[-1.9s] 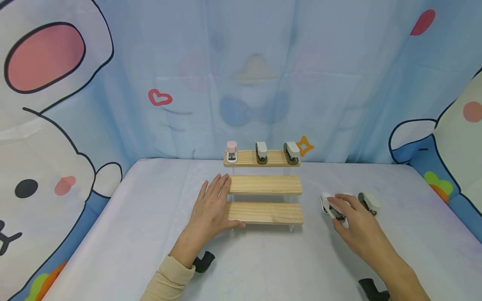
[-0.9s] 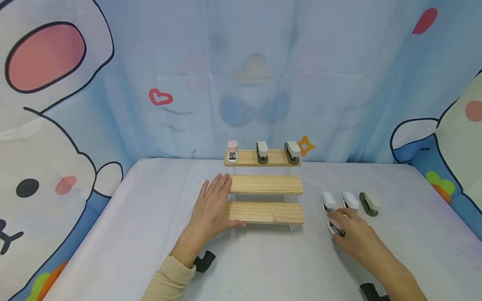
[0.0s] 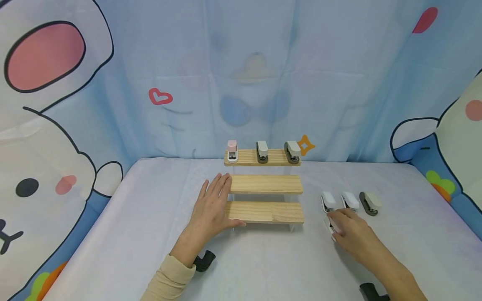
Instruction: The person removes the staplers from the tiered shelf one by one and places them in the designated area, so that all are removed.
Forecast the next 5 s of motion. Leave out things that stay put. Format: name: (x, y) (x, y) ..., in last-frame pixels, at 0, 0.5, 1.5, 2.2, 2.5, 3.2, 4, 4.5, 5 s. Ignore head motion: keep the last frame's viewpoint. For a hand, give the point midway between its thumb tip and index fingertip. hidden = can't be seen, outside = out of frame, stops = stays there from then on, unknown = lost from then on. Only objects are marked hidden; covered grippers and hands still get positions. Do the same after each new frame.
right hand: (340, 223) (338, 222) (336, 191) (324, 174) (316, 166) (305, 156) (298, 154) (299, 155) (302, 155)

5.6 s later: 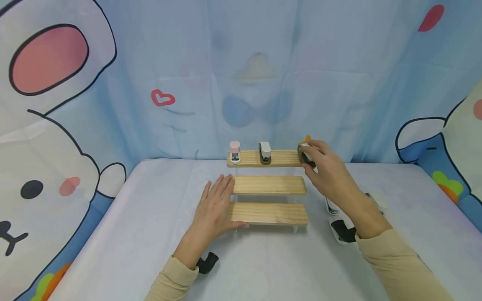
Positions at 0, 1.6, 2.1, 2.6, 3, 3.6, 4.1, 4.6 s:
gray and cream mini stapler: (307, 156) (336, 178) (346, 190) (355, 199) (361, 209) (365, 224) (364, 226) (363, 227)
right hand: (313, 158) (341, 181) (351, 191) (360, 200) (365, 210) (367, 223) stops

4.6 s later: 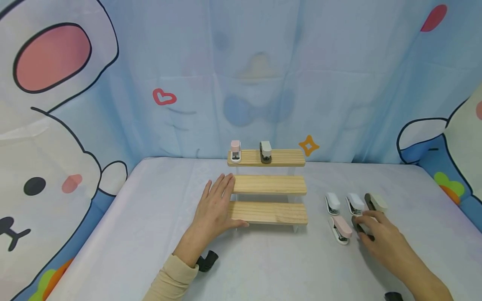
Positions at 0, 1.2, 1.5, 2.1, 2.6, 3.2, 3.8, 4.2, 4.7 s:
right hand: (366, 226) (351, 192) (336, 179) (314, 167) (297, 161) (282, 156) (272, 153) stops

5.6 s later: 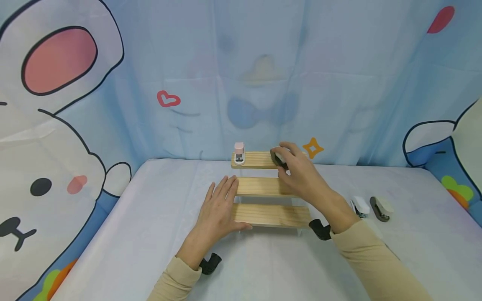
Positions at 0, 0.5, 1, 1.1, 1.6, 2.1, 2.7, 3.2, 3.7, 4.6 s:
gray and cream mini stapler: (279, 159) (287, 161) (294, 166) (296, 166) (306, 170) (320, 177) (339, 187) (352, 194) (366, 200) (391, 211)
right hand: (289, 159) (295, 161) (301, 165) (303, 166) (313, 171) (327, 177) (346, 187) (358, 193) (371, 198) (394, 208)

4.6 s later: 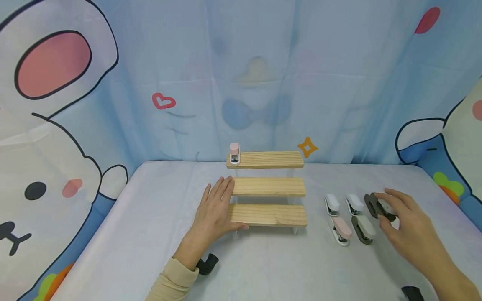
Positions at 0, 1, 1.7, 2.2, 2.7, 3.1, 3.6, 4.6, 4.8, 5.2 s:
gray and cream mini stapler: (383, 207) (390, 225) (388, 230) stops
right hand: (386, 205) (392, 222) (392, 226) (388, 220) (374, 202) (360, 192) (340, 181) (311, 173) (307, 171) (296, 168)

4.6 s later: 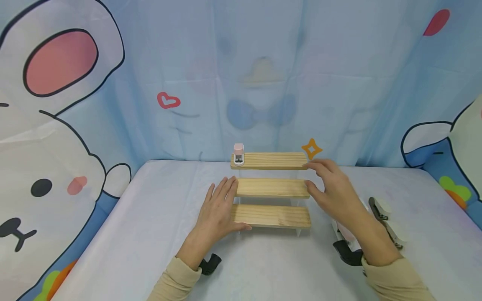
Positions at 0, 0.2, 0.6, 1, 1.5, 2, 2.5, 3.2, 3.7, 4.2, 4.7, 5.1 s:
pink and white mini stapler: (239, 154) (239, 154) (239, 154) (239, 154) (239, 154) (239, 154) (239, 154) (240, 155) (243, 156) (250, 156) (260, 159) (271, 162)
right hand: (316, 175) (311, 172) (300, 169) (288, 165) (274, 158) (260, 154) (250, 154) (248, 156) (252, 155) (259, 156) (271, 157) (280, 161)

